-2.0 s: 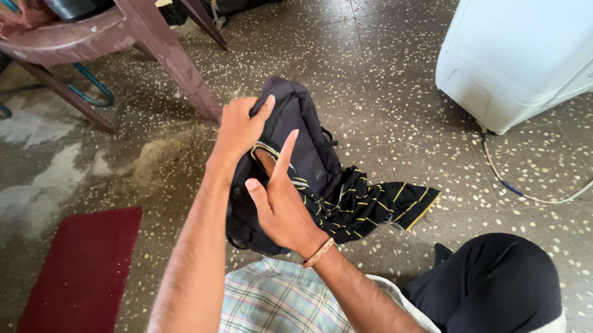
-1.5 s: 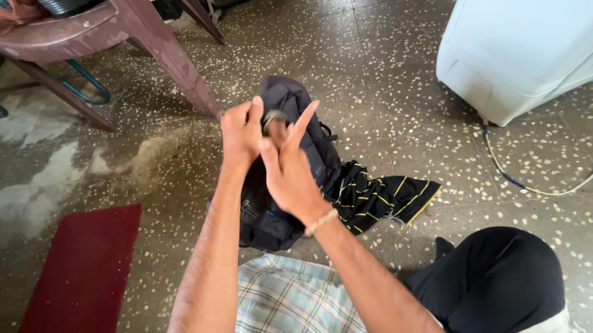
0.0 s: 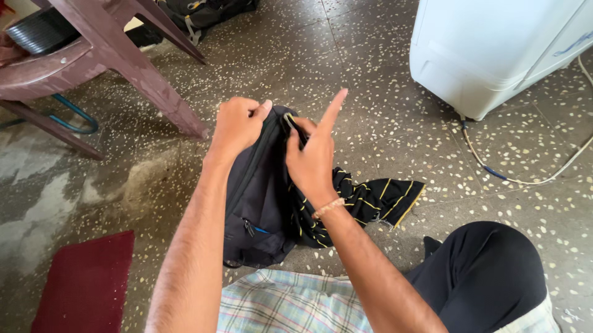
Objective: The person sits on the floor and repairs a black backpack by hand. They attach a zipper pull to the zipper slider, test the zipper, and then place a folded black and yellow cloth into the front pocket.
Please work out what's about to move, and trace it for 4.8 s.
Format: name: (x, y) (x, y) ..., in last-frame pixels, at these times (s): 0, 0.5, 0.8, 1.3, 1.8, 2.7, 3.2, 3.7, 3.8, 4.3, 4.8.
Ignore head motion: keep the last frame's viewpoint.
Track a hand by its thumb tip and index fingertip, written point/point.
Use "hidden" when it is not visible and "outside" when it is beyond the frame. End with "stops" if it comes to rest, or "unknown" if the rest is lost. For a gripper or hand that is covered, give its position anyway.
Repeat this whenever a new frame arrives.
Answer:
black backpack: (259, 190) (250, 192) (247, 189) (250, 189) (254, 190) (250, 191) (252, 193) (253, 197) stops
black cloth with yellow stripes: (347, 202) (331, 198) (330, 196) (333, 202) (324, 208) (320, 201) (320, 200) (310, 205) (310, 203) (310, 204) (326, 203)
left hand: (269, 101)/(259, 118) (265, 105)/(259, 120) (261, 103)/(255, 124) (263, 104)/(255, 126) (266, 108)/(256, 130) (267, 112)/(262, 128) stops
right hand: (294, 132)/(346, 95) (276, 132)/(317, 84) (276, 133)/(304, 82) (286, 125)/(325, 74) (274, 149)/(298, 96) (294, 129)/(293, 108) (297, 126)/(302, 125) (285, 123)/(284, 120) (284, 127)/(285, 125) (283, 136)/(283, 138) (266, 158)/(268, 161)

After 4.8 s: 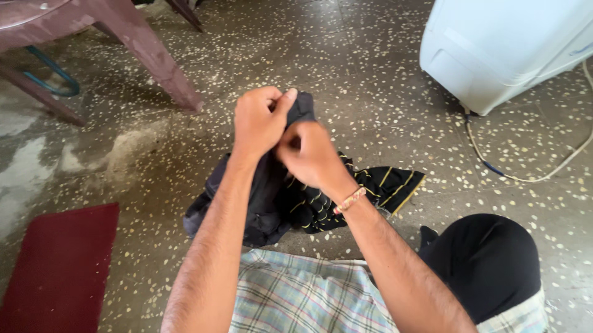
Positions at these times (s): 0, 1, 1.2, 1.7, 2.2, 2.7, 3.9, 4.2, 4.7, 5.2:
black backpack: (264, 180) (263, 178) (264, 177) (265, 177) (267, 178) (265, 178) (258, 177) (255, 186) (249, 183) (249, 183)
black cloth with yellow stripes: (347, 190) (357, 192) (360, 190) (359, 192) (362, 196) (364, 196) (344, 208) (332, 189) (350, 199) (354, 197)
left hand: (292, 91)/(282, 107) (293, 102)/(283, 110) (291, 101)/(282, 107) (288, 97)/(280, 109) (289, 99)/(279, 111) (283, 97)/(270, 113) (257, 114)/(244, 123) (259, 118)/(251, 134) (254, 112)/(246, 130) (256, 112)/(248, 130)
right hand: (287, 139)/(289, 141) (304, 113)/(324, 83) (296, 126)/(306, 100) (303, 118)/(323, 103) (304, 112)/(330, 100) (292, 128)/(318, 118) (306, 196)/(319, 200) (308, 107)/(313, 100) (264, 167)/(278, 153) (266, 151)/(276, 146)

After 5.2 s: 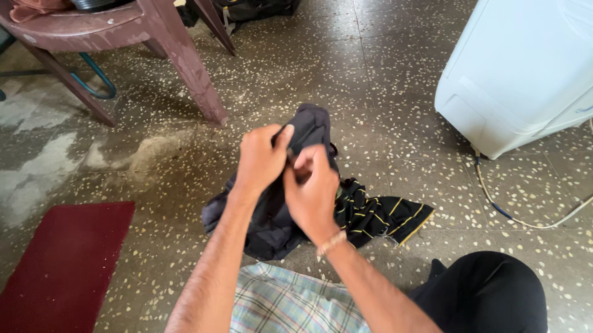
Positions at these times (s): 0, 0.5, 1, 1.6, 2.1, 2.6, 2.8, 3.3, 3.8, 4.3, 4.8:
black backpack: (273, 190) (273, 190) (277, 183) (272, 167) (252, 166) (256, 173) (255, 176) (255, 179) (252, 177) (248, 177) (256, 175)
black cloth with yellow stripes: (371, 213) (371, 214) (355, 222) (367, 219) (356, 208) (347, 206) (347, 208) (344, 224) (305, 213) (322, 206) (323, 205)
left hand: (290, 127)/(279, 142) (289, 128)/(276, 144) (283, 112)/(273, 117) (256, 86)/(246, 91) (243, 143)/(228, 131) (259, 209)/(251, 221) (256, 213)/(253, 220) (251, 216)/(251, 225) (248, 211)/(249, 218) (236, 201)/(229, 209) (235, 205)/(236, 210)
right hand: (295, 162)/(306, 158) (296, 155)/(309, 150) (362, 170)/(367, 162) (323, 186)/(321, 186) (275, 212)/(289, 203) (278, 213)/(289, 204) (282, 212)/(289, 200) (317, 217)/(307, 204) (241, 190)/(231, 175) (261, 216)/(245, 192) (255, 231)/(242, 194)

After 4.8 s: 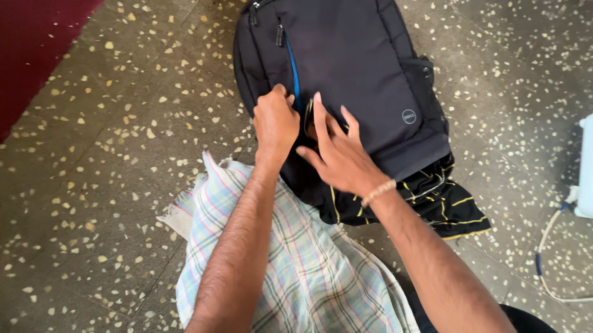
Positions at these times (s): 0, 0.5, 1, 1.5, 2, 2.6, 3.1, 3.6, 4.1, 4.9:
black backpack: (343, 79) (346, 79) (347, 85) (339, 87) (338, 85) (334, 85) (330, 82) (332, 83) stops
black cloth with yellow stripes: (417, 199) (414, 195) (413, 195) (413, 196) (415, 195) (412, 196) (407, 190) (409, 190) (404, 188) (404, 190)
left hand: (288, 96)/(285, 101) (285, 96)/(283, 99) (298, 92)/(292, 97) (329, 110)/(307, 116) (329, 124)/(315, 123) (327, 121)/(317, 123) (293, 92)/(277, 97) (293, 99)/(283, 96) stops
right hand: (301, 153)/(321, 98) (295, 135)/(323, 76) (310, 158)/(342, 103) (324, 182)/(350, 136) (327, 181)/(344, 140) (306, 179)/(332, 130) (304, 170)/(337, 119) (308, 162)/(346, 114) (290, 132)/(315, 79) (297, 130)/(330, 81)

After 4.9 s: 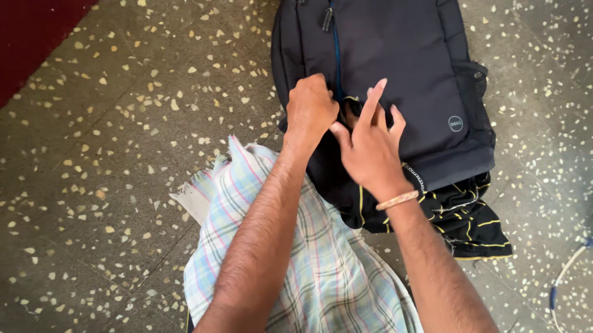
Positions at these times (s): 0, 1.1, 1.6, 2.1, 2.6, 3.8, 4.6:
black backpack: (383, 83) (382, 85) (381, 85) (387, 80) (391, 79) (392, 64) (387, 74)
black cloth with yellow stripes: (440, 211) (440, 213) (436, 209) (437, 209) (439, 205) (430, 192) (425, 197)
left hand: (329, 92)/(322, 91) (332, 76)/(330, 82) (338, 78)/(340, 82) (338, 72)/(338, 73) (327, 56)/(327, 69) (333, 40)/(324, 71) (330, 49)/(318, 72)
right hand: (335, 126)/(384, 82) (338, 133)/(379, 86) (321, 147)/(368, 97) (326, 123)/(367, 76) (336, 98)/(366, 46) (317, 87)/(333, 39) (342, 90)/(352, 59)

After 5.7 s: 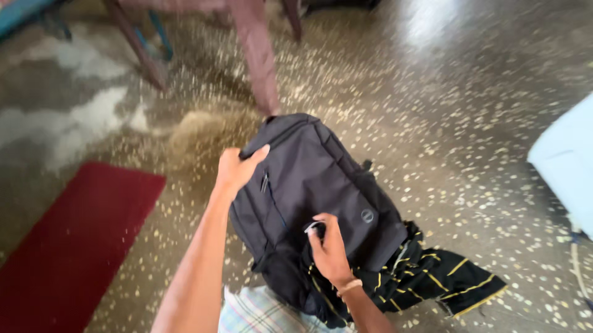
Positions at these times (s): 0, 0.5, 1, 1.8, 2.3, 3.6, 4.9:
black backpack: (313, 203) (447, 288) (428, 299) (406, 294) (393, 292) (414, 294) (315, 250)
black cloth with yellow stripes: (398, 277) outside outside outside outside outside (484, 329)
left hand: (268, 149)/(249, 161) (453, 295)/(418, 197) (490, 252)/(434, 194) (491, 242)/(424, 227) (487, 237)/(426, 234) (467, 268)/(430, 208) (294, 164)/(258, 147)
right hand: (313, 230)/(318, 216) (538, 241)/(574, 225) (461, 271)/(537, 249) (513, 266)/(592, 236) (504, 269)/(536, 242) (514, 308)/(538, 299) outside

